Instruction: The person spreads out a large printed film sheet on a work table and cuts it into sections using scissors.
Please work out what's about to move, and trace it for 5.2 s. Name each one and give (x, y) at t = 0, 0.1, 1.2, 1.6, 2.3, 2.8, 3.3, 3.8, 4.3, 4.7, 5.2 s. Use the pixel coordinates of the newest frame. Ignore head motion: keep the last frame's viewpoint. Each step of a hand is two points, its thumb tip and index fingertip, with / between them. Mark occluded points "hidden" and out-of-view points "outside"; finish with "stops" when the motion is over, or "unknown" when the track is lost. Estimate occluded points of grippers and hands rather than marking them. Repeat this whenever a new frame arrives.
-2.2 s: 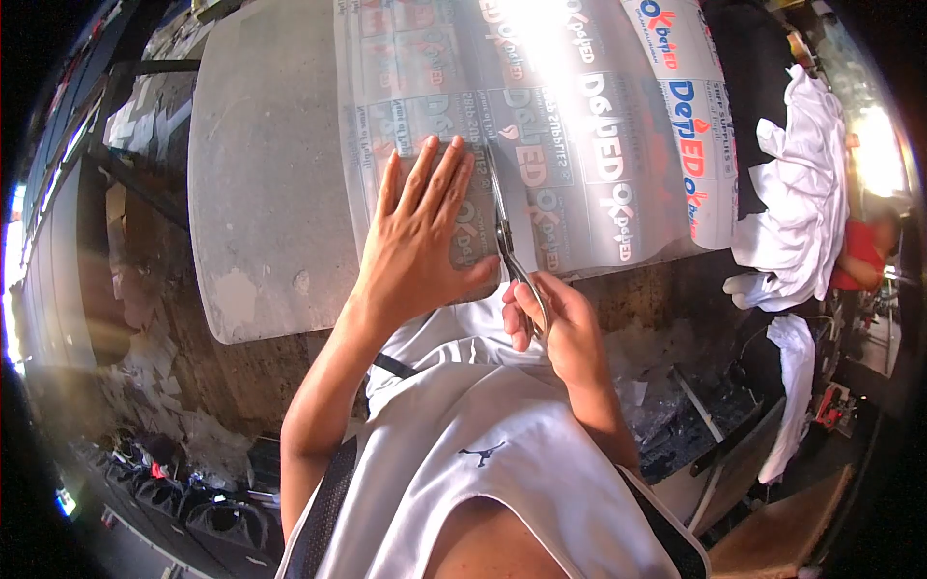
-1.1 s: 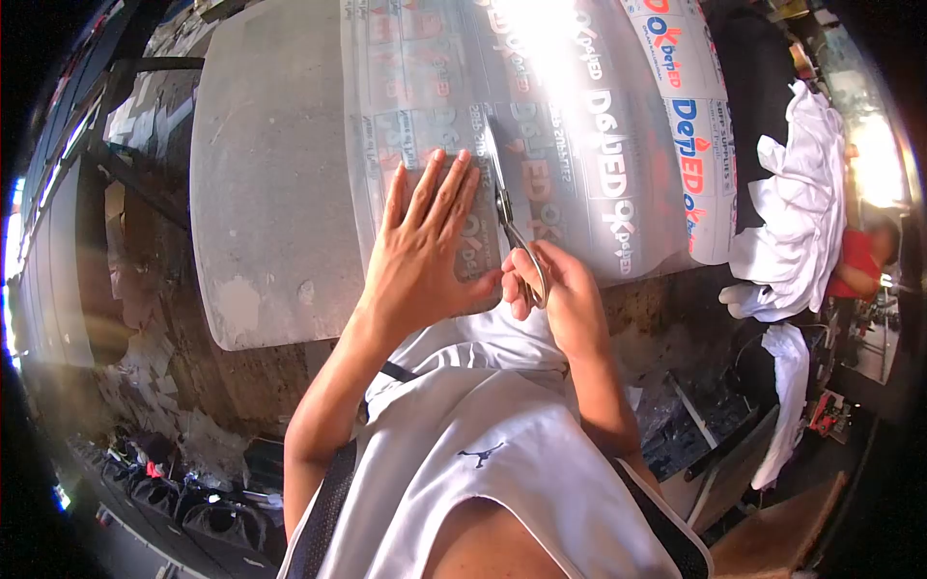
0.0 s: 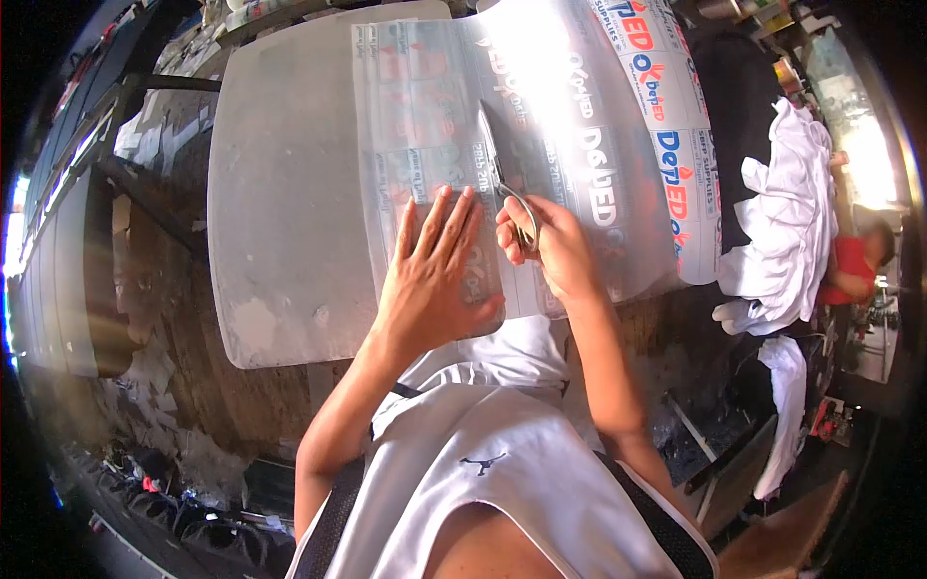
metal scissors: (494, 171) (493, 165) (487, 119) (484, 110) (478, 94) (478, 82) (472, 53) (543, 50) (584, 277) (522, 318) (557, 333)
large printed film sheet: (587, 156) (587, 155) (595, 143) (598, 142) (604, 139) (601, 138) (600, 133) (629, 145) (629, 145) (625, 160) (638, 167)
narrow printed film strip: hidden hidden hidden hidden hidden hidden hidden (427, 166) (437, 189) (437, 191) (428, 189)
right hand: (512, 198)/(504, 224) (510, 192)/(503, 217) (496, 134)/(493, 159) (491, 116)/(489, 141) (487, 103)/(482, 128) (484, 90)/(479, 113) (473, 51)/(471, 74) (552, 81)/(542, 105) (561, 307)/(601, 289) (551, 323)/(568, 315) (589, 326)/(613, 327)

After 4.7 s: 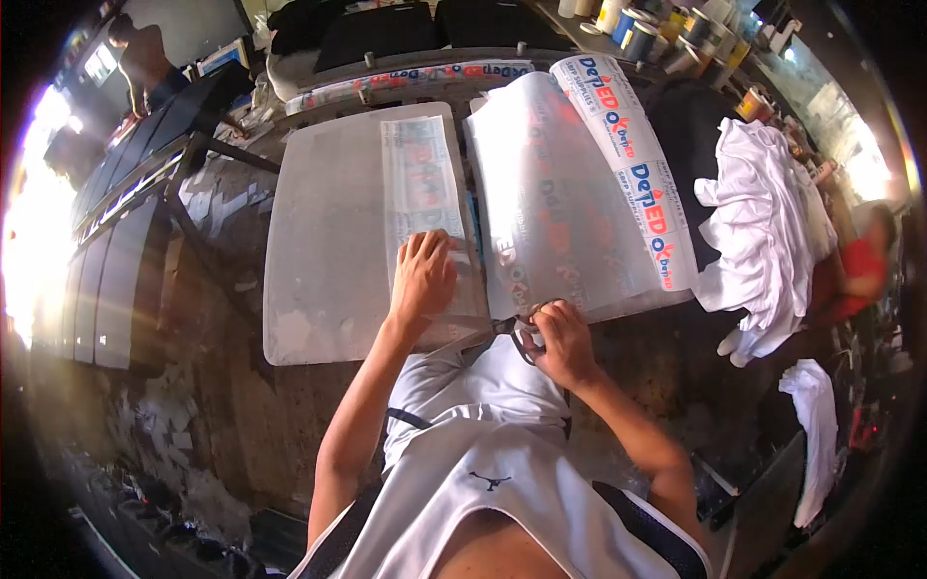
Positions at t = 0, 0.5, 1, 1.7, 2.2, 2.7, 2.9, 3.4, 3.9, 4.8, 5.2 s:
metal scissors: (501, 326) (518, 318) (491, 329) (541, 405) (522, 426) (535, 426) (532, 410) (520, 369) (513, 368) stops
large printed film sheet: (577, 200) (578, 197) (563, 202) (531, 201) (526, 202) (506, 210) (530, 221) (534, 221) (532, 229) (535, 237) (533, 239)
left hand: (450, 261)/(453, 245) (455, 248)/(458, 254) (444, 245)/(447, 239) (463, 279)/(460, 247) (487, 297)/(470, 258) (482, 321)/(466, 273) (482, 316)/(469, 271) (479, 319)/(472, 273) (489, 324)/(480, 276) (496, 329)/(477, 270) unknown
right hand: (528, 333)/(537, 318) (546, 314)/(561, 307) (509, 342)/(515, 335) (535, 430)/(534, 423) (536, 464)/(533, 454) (548, 431)/(539, 437) (534, 448)/(531, 449) (528, 410)/(517, 415) (521, 407)/(514, 414) stops

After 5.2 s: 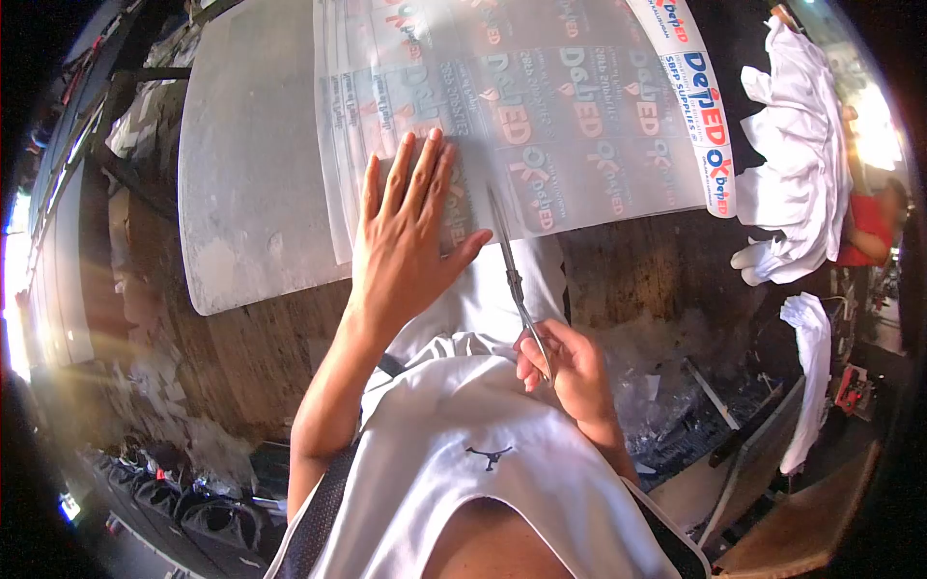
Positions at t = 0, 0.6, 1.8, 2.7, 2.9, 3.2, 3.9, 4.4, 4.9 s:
metal scissors: (514, 279) (510, 255) (499, 203) (492, 178) (487, 173) (486, 168) (481, 154) (474, 132) (466, 97)
large printed film sheet: (537, 100) (529, 103) (524, 100) (520, 99) (523, 96) (523, 96) (527, 93) (523, 86) hidden
right hand: (526, 341)/(520, 352) (526, 312)/(516, 329) (516, 254)/(510, 276) (512, 224)/(506, 249) (508, 219)/(502, 246) (504, 211)/(498, 239) (502, 194)/(495, 223) (493, 170)/(487, 198) (483, 128)/(477, 159)

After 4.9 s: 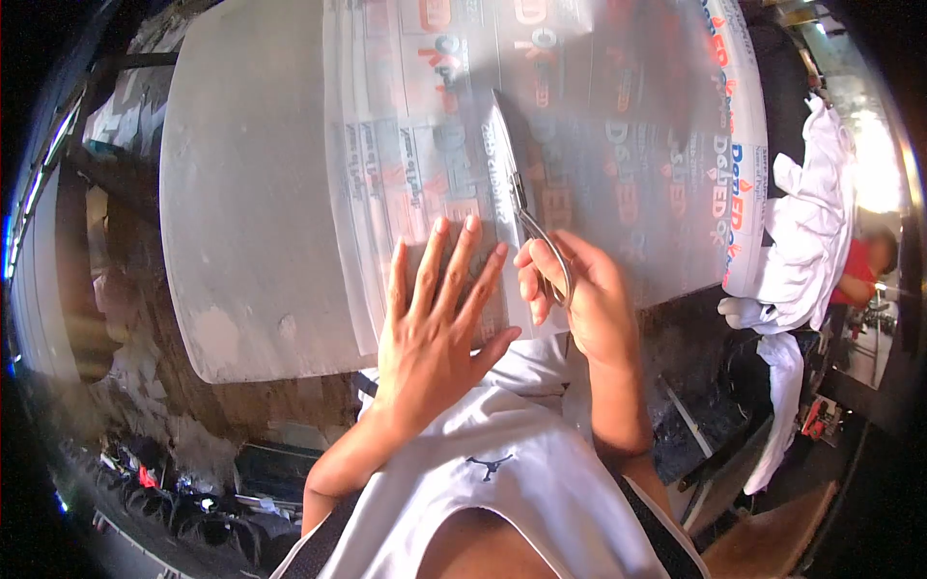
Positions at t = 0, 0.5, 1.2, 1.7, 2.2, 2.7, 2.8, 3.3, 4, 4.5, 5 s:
metal scissors: (519, 191) (511, 127) (501, 106) (500, 91) (501, 77) (498, 60) (497, 58) (493, 48) (485, 31) (486, 19) outside
large printed film sheet: hidden hidden hidden (586, 104) (591, 103) hidden hidden hidden (616, 97) (621, 99) hidden
right hand: (537, 241)/(521, 264) (535, 170)/(519, 201) (525, 149)/(505, 178) (522, 131)/(506, 163) (523, 115)/(509, 148) (517, 97)/(507, 131) (518, 94)/(505, 128) (510, 83)/(498, 115) (501, 63)/(488, 95) (502, 45)/(492, 82) (495, 22)/(488, 58)

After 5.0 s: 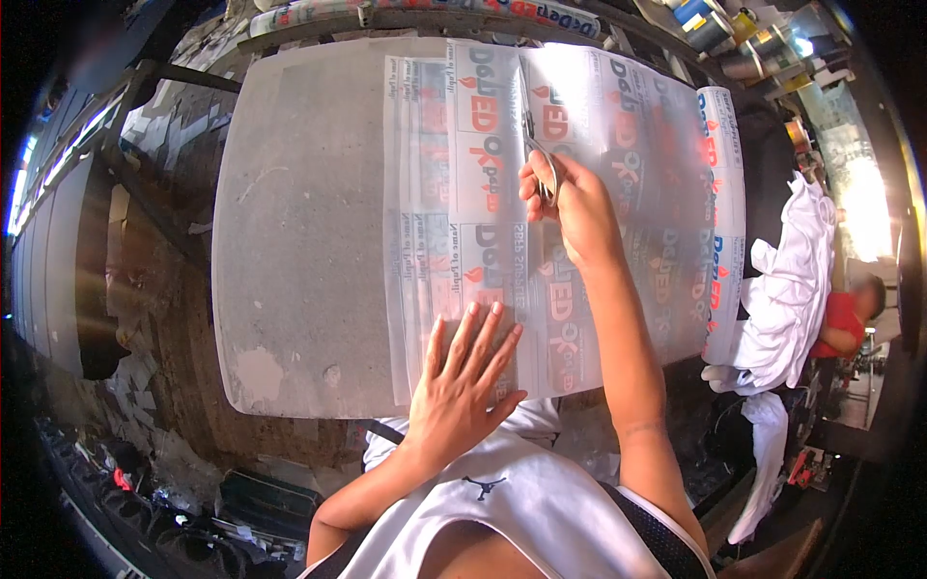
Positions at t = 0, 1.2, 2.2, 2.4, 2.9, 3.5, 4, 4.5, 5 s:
metal scissors: (530, 127) (647, 296) (638, 377) (635, 382) (688, 501) (599, 493) (533, 475) (533, 444) (532, 441)
large printed film sheet: hidden (657, 261) (658, 257) (656, 267) (615, 268) (636, 307) (598, 302) (595, 305) (597, 314)
right hand: (537, 151)/(526, 178) (636, 336)/(625, 343) (624, 418)/(614, 420) (622, 423)/(612, 425) (663, 577)/(638, 541) (590, 567)/(577, 533) (538, 514)/(534, 518) (535, 486)/(523, 487) (536, 483)/(528, 487)

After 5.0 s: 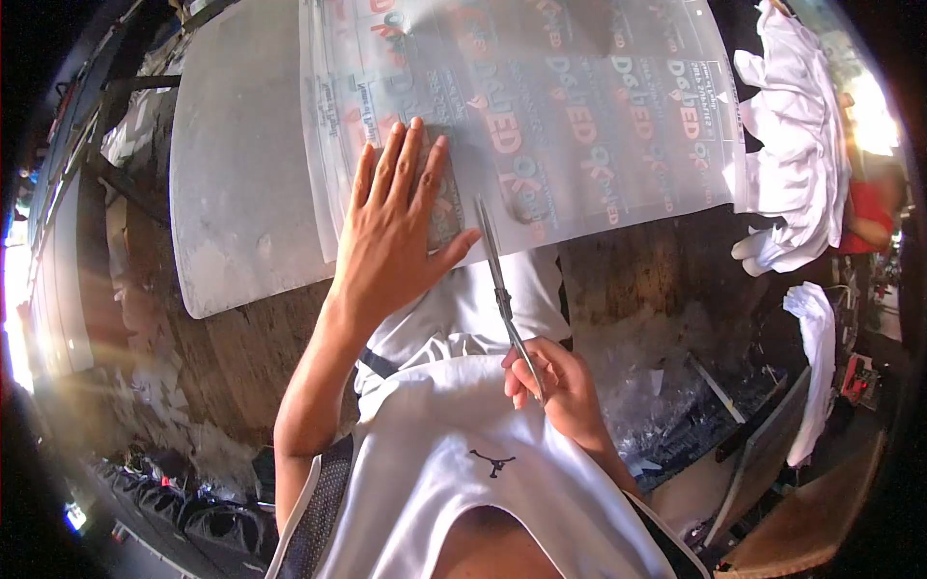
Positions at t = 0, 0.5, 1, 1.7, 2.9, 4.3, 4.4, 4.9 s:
metal scissors: (503, 300) (500, 295) (500, 285) (493, 268) (486, 221) (473, 187) (472, 186) (471, 177)
large printed film sheet: (536, 109) (533, 104) (532, 109) (528, 110) hidden hidden (514, 102) (517, 96)
right hand: (517, 360)/(511, 371) (521, 351)/(514, 372) (515, 341)/(517, 366) (508, 324)/(504, 347) (499, 273)/(497, 291) (490, 236)/(484, 265) (489, 234)/(483, 263) (488, 225)/(483, 251)

